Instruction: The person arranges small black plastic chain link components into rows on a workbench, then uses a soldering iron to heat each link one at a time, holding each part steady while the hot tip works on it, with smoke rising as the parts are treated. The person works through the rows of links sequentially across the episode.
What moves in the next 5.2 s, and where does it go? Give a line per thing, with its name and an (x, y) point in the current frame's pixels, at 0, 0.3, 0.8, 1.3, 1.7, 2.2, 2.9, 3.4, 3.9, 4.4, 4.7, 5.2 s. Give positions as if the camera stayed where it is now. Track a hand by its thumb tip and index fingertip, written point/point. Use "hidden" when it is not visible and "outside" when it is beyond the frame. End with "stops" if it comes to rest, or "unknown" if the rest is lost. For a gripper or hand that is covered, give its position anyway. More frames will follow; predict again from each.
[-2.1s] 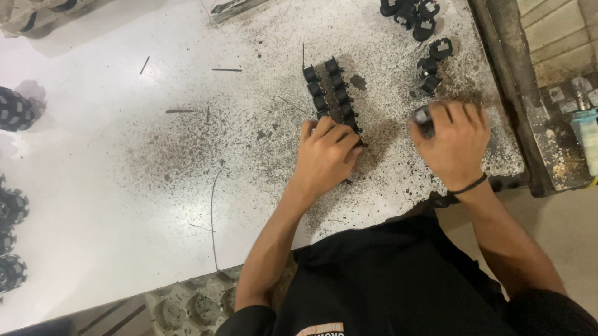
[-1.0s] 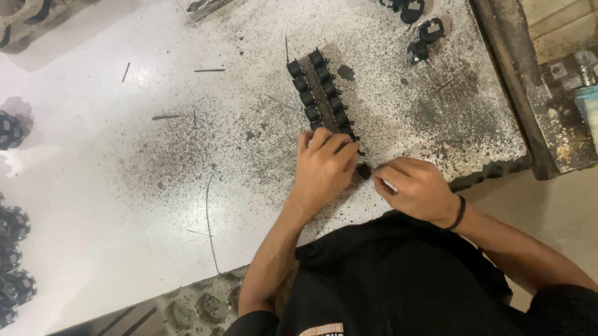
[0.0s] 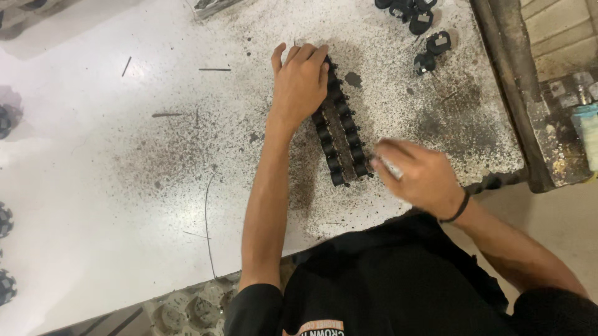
small black plastic link: (424, 63) (409, 61) (348, 51) (353, 51) hidden hidden hidden hidden hidden hidden hidden hidden
small black plastic link: (383, 2) (383, 2) (369, 43) (357, 80) (355, 71) (355, 62) hidden hidden hidden hidden hidden hidden
small black plastic link: (401, 10) (401, 10) (401, 10) (401, 10) (391, 38) (380, 71) (356, 71) stops
small black plastic link: hidden outside outside outside outside outside (382, 57) (360, 94) hidden hidden hidden hidden
small black plastic link: (420, 23) (420, 23) (420, 23) (420, 23) (420, 23) (420, 23) (420, 23) (418, 23) (364, 115) (362, 104) hidden hidden
small black plastic link: (438, 43) (438, 43) (438, 43) (438, 43) (438, 43) (438, 43) (438, 43) (438, 43) (438, 43) (415, 77) (373, 131) (370, 124)
small black plastic link: (425, 4) (425, 4) (425, 4) (425, 4) (425, 4) (425, 4) (425, 4) (425, 4) (425, 4) (425, 4) (425, 4) (414, 19)
left hand: (322, 66)/(325, 50) (323, 65)/(325, 48) (325, 66)/(329, 49) (346, 50)/(357, 35) (346, 52)/(358, 34) (356, 73)/(363, 49) (358, 89)/(365, 50) (358, 89)/(364, 50) (363, 105)/(361, 44) (363, 125)/(369, 40) (363, 122)/(370, 42) (367, 118)/(361, 43)
right hand: (369, 160)/(372, 151) (411, 71)/(410, 63) (376, 2)/outside (364, 84)/(373, 83) (395, 34)/(383, 20) (393, 79)/(392, 73) (401, 65)/(395, 59) (397, 35)/(422, 25) (370, 127)/(376, 121) (414, 77)/(416, 71) (376, 143)/(383, 138) (426, 17)/(411, 3)

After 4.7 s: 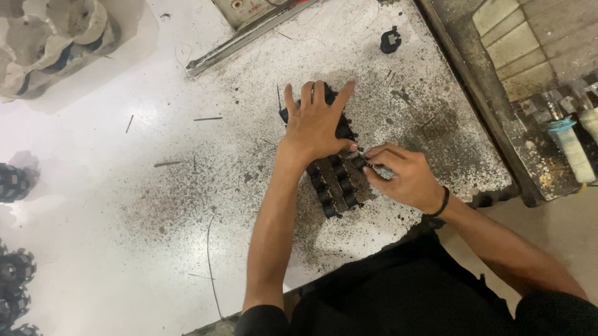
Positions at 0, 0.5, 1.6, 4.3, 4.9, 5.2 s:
soldering iron: (563, 133) (563, 133) (563, 133) hidden (418, 191) (427, 199)
thin solder wire: (209, 265) (209, 265) (209, 265) (249, 212) (261, 234) (268, 248)
small black plastic link: (391, 40) (388, 57) (368, 171) stops
left hand: (353, 152)/(350, 81) (356, 149)/(340, 83) (329, 90)/(331, 78) (193, 107)/(198, 102) (427, 207)/(433, 202) (443, 216)/(453, 212)
right hand: (367, 171)/(373, 166) (399, 53)/(384, 43) (375, 179)/(382, 174) (515, 153)/(535, 143) (437, 204)/(450, 193) (442, 236)/(449, 171)

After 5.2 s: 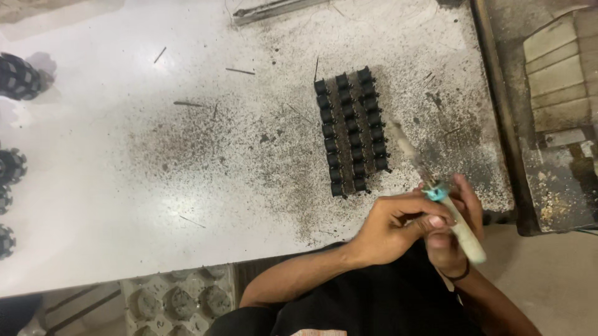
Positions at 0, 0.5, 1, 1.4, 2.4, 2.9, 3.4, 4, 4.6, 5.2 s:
soldering iron: (437, 194) (414, 235) (401, 235) (406, 229) (405, 231) (402, 232) (438, 217) (404, 215) (409, 209) (406, 211)
thin solder wire: (264, 213) (274, 240) (276, 239) (277, 238) hidden hidden hidden hidden hidden hidden
left hand: (440, 220)/(449, 218) (322, 207)/(335, 192) (337, 208)/(340, 192) (338, 205)/(339, 192) (334, 205)/(339, 193) (329, 207)/(339, 192) (320, 205)/(328, 193) (333, 193)/(337, 180) stops
right hand: (435, 236)/(456, 180) (419, 244)/(413, 226) (406, 246)/(405, 227) (416, 241)/(409, 222) (414, 240)/(411, 222) (412, 242)/(408, 223) (449, 226)/(442, 211) (415, 225)/(410, 209) (423, 221)/(413, 205) (418, 223)/(412, 205)

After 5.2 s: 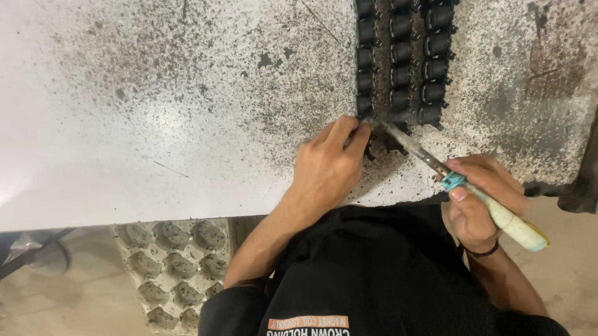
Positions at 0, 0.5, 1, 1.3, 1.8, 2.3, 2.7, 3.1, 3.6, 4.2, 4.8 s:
soldering iron: (453, 181) (447, 183) (496, 168) (455, 163) (459, 158) (458, 156) (461, 158) (460, 159) (464, 156) (466, 141) (452, 137)
left hand: (356, 143)/(367, 124) (356, 139)/(364, 124) (342, 151)/(360, 135) (346, 113)/(373, 90) (362, 120)/(371, 104) (360, 121)/(370, 104) (361, 117)/(371, 104) (363, 117)/(369, 103) (361, 117)/(369, 102) (321, 109)/(329, 95) (357, 89)/(369, 78)
right hand: (457, 190)/(453, 165) (450, 189)/(448, 162) (495, 173)/(489, 149) (461, 175)/(456, 150) (469, 169)/(459, 145) (470, 165)/(460, 142) (473, 167)/(462, 143) (472, 167)/(462, 142) (472, 169)/(467, 143) (472, 151)/(469, 123) (454, 145)/(453, 114)

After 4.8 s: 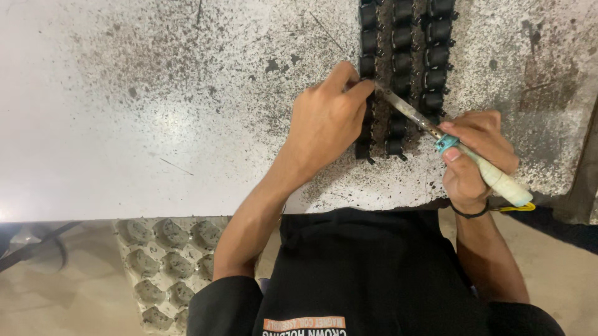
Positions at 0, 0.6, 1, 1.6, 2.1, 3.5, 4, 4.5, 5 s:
soldering iron: (447, 144) (452, 140) (449, 141) (453, 139) (494, 114) (454, 110) (455, 110) (462, 104) (464, 84)
left hand: (358, 96)/(369, 86) (361, 98)/(369, 86) (358, 95)/(369, 84) (361, 95)/(368, 84) (355, 94)/(378, 84) (363, 69)/(369, 63) (360, 69)/(367, 61) (365, 62)/(368, 54) (353, 18)/outside
right hand: (448, 152)/(449, 122) (458, 150)/(453, 122) (456, 151)/(454, 122) (460, 147)/(457, 120) (497, 122)/(499, 96) (461, 118)/(463, 102) (462, 116)/(467, 99) (478, 109)/(481, 93) (471, 96)/(482, 73)

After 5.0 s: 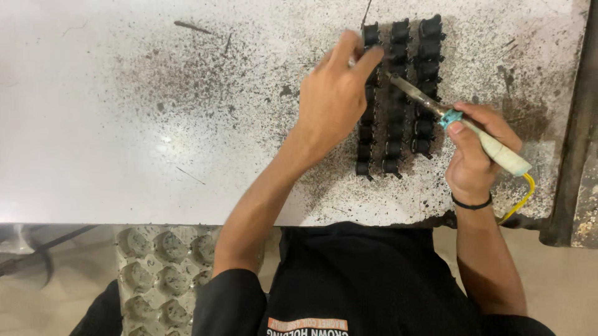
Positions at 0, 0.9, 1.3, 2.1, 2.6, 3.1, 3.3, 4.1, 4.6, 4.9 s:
soldering iron: (451, 118) (448, 117) (454, 118) (459, 109) (453, 96) (452, 91) (451, 90) (454, 92) (450, 93) (485, 70)
thin solder wire: hidden hidden hidden hidden hidden (277, 211) (276, 211) (283, 199) stops
left hand: (357, 58)/(384, 42) (366, 84)/(369, 80) (368, 83)/(373, 76) (369, 78)/(373, 67) (359, 32)/(386, 16) (365, 60)/(371, 55) (364, 58)/(369, 56) (364, 62)/(371, 56) (364, 61)/(368, 53) (383, 34)/(392, 30)
right hand: (458, 127)/(466, 109) (457, 122)/(462, 106) (465, 124)/(469, 107) (469, 113)/(472, 100) (461, 102)/(461, 89) (462, 97)/(466, 81) (461, 94)/(461, 81) (466, 95)/(465, 83) (461, 96)/(461, 82) (496, 77)/(500, 61)

